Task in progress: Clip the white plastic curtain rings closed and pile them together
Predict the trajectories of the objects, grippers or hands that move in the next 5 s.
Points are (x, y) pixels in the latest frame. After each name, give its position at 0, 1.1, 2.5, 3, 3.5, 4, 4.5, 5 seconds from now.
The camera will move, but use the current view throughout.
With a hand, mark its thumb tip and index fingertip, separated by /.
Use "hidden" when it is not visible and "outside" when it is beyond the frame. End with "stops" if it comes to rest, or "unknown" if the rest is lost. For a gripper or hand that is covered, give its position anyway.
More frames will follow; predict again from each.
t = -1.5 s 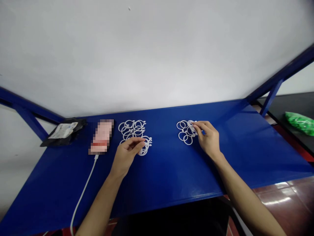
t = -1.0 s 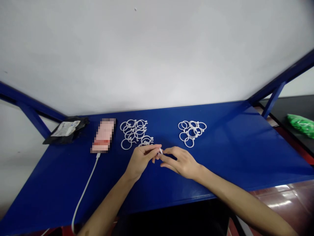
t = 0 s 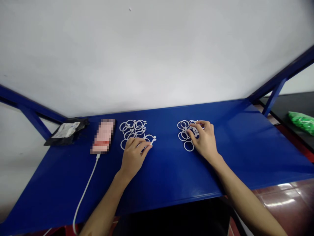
white plastic curtain ring: (145, 147) (142, 149) (182, 136) (189, 131) hidden hidden hidden hidden
white plastic curtain ring: hidden hidden (145, 147) (145, 150) (159, 154) (164, 156) (190, 131) hidden
white plastic curtain ring: hidden (148, 145) (148, 145) (148, 145) (148, 145) (148, 145) (148, 147) (159, 156)
left hand: (150, 145)/(151, 144) (148, 152)/(144, 149) (150, 150)/(145, 139) (149, 154)/(147, 144) (160, 158)/(160, 146) (165, 162)/(164, 148) (150, 150)/(150, 141) (166, 162)/(158, 151)
right hand: (189, 130)/(190, 125) (196, 126)/(193, 127) (189, 132)/(188, 134) (194, 129)/(192, 130) (171, 155)/(168, 143) (169, 155)/(167, 154) (195, 127)/(195, 128) (178, 144)/(175, 137)

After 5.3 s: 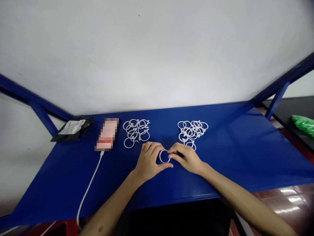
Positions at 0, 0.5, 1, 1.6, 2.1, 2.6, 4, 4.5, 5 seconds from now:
white plastic curtain ring: (164, 156) (192, 132) hidden hidden hidden hidden hidden hidden hidden
white plastic curtain ring: (145, 136) (145, 136) (160, 142) (171, 151) (190, 135) hidden hidden hidden hidden
white plastic curtain ring: hidden hidden hidden (135, 136) (135, 134) (163, 143) (198, 136) hidden hidden
white plastic curtain ring: (129, 143) (129, 143) (129, 143) (129, 143) (129, 143) (129, 143) (133, 142) (164, 158) (180, 140)
left hand: (174, 165)/(165, 151) (146, 141)/(145, 138) (158, 148)/(160, 147) (166, 156)/(168, 151) (143, 135)/(142, 134) (162, 149)/(164, 148) (138, 144)/(132, 138) (167, 163)/(165, 152) (147, 143)/(144, 137)
right hand: (169, 156)/(168, 154) (198, 129)/(197, 130) (191, 130)/(188, 127) (175, 149)/(174, 148) (196, 132)/(196, 135) (187, 135)/(186, 133) (195, 129)/(194, 129) (169, 159)/(166, 154) (185, 139)/(185, 140)

